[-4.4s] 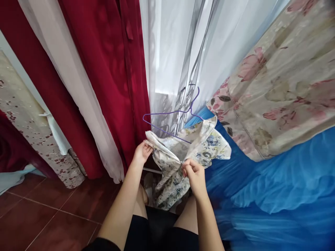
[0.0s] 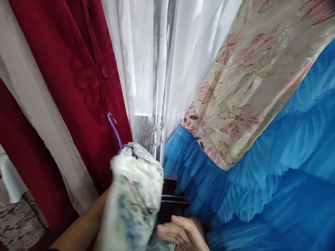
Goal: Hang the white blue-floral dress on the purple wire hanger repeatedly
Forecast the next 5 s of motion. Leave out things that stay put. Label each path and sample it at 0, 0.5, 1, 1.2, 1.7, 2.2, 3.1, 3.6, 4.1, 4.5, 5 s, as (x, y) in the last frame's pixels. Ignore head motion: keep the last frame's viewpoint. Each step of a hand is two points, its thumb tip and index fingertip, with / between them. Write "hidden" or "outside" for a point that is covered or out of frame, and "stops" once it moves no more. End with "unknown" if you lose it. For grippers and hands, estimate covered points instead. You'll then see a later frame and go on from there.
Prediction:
white blue-floral dress: hidden hidden (146, 184) (143, 186) (155, 178) (155, 182) (156, 183) (154, 169) (166, 197) (181, 220) (179, 178)
purple wire hanger: hidden hidden (160, 143) (158, 144) (150, 142) stops

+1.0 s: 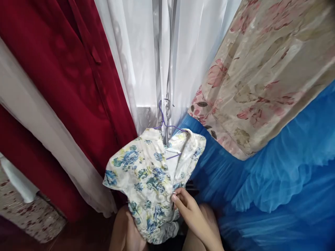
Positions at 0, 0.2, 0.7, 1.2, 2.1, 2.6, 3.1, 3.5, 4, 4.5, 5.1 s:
white blue-floral dress: (154, 180) (151, 182) (163, 173) (165, 179) (167, 182) (162, 165) (177, 192) (195, 215) (190, 173) (161, 174) (161, 169)
purple wire hanger: (167, 136) (164, 137) (155, 136) (155, 136) (155, 136) (155, 136) (155, 136) (155, 136) (155, 136) (155, 136) (160, 130)
left hand: (158, 218)/(162, 201) (145, 210)/(144, 198) (168, 210)/(167, 199) (167, 209)/(165, 216) (165, 153)/(168, 146) (102, 137)/(104, 143) (158, 174)/(162, 180) (189, 196)/(196, 194) (164, 186)/(170, 184) (119, 180)/(119, 179) (132, 129)/(129, 130)
right hand: (176, 199)/(175, 201) (164, 189)/(169, 201) (163, 204)/(165, 211) (171, 131)/(169, 138) (171, 150)/(174, 156) (160, 170)/(164, 174) (187, 194)/(186, 197) unknown

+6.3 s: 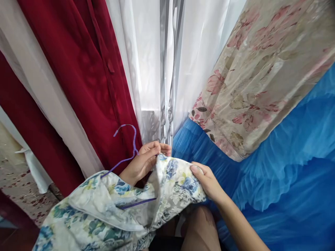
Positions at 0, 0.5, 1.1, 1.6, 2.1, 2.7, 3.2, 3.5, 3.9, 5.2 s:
white blue-floral dress: (128, 209) (175, 175) (168, 178) (164, 177) (165, 178) (176, 166) (177, 166) (167, 165) (165, 161) (167, 157)
purple wire hanger: (133, 171) (180, 129) (172, 138) (172, 139) (175, 136) (172, 133) stops
left hand: (162, 148)/(159, 153) (140, 166)/(142, 158) (156, 205)/(152, 192) (159, 217)/(155, 199) (174, 223)/(170, 200) (178, 197)/(174, 190) (185, 193)/(186, 198) (176, 191)/(177, 198) (172, 194)/(170, 201) (130, 152)/(131, 153)
right hand: (190, 164)/(191, 175) (223, 143)/(220, 146) (222, 173)/(226, 173) (173, 186)/(174, 195) (183, 187)/(185, 195) (183, 194)/(184, 199) (188, 190)/(188, 196) (177, 157)/(177, 162) (175, 136)/(173, 139) (173, 167)/(176, 173)

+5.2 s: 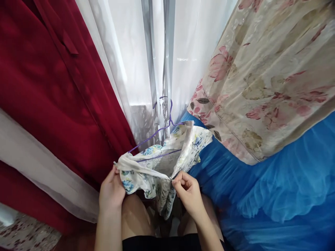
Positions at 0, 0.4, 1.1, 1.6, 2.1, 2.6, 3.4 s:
white blue-floral dress: (165, 166) (176, 168) (206, 184) (175, 214) (157, 178) (162, 175) (158, 180)
left hand: (117, 164)/(119, 166) (153, 187)/(154, 183) (207, 189)/(207, 192) (149, 209)/(151, 210) (122, 150)/(126, 148) (121, 162)/(125, 165) (110, 161)/(116, 156)
right hand: (173, 180)/(177, 188) (191, 179)/(196, 187) (190, 205)/(187, 189) (188, 214)/(194, 219) (184, 153)/(178, 145) (186, 152)/(189, 157) (180, 158)/(186, 165)

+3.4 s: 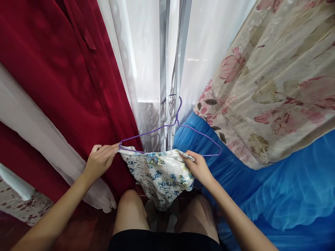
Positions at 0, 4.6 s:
left hand: (116, 152)/(122, 148) (166, 207)/(160, 192)
right hand: (183, 155)/(189, 163) (163, 182)/(165, 186)

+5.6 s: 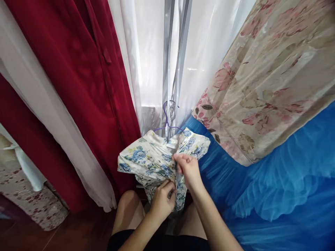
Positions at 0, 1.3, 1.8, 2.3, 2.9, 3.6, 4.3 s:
white blue-floral dress: (163, 166) (168, 164) (177, 198) (188, 220) (201, 201) (171, 179) (168, 176)
left hand: (173, 190)/(176, 194) (122, 139)/(123, 143) (169, 176)/(170, 180) (185, 192)/(192, 202) (158, 204)/(157, 208) (130, 167)/(135, 166) (135, 147)/(134, 131)
right hand: (174, 154)/(175, 163) (163, 170)/(169, 176) (173, 206)/(173, 188) (196, 215)/(206, 218) (225, 164)/(225, 165) (191, 146)/(190, 147) (194, 148)/(191, 151)

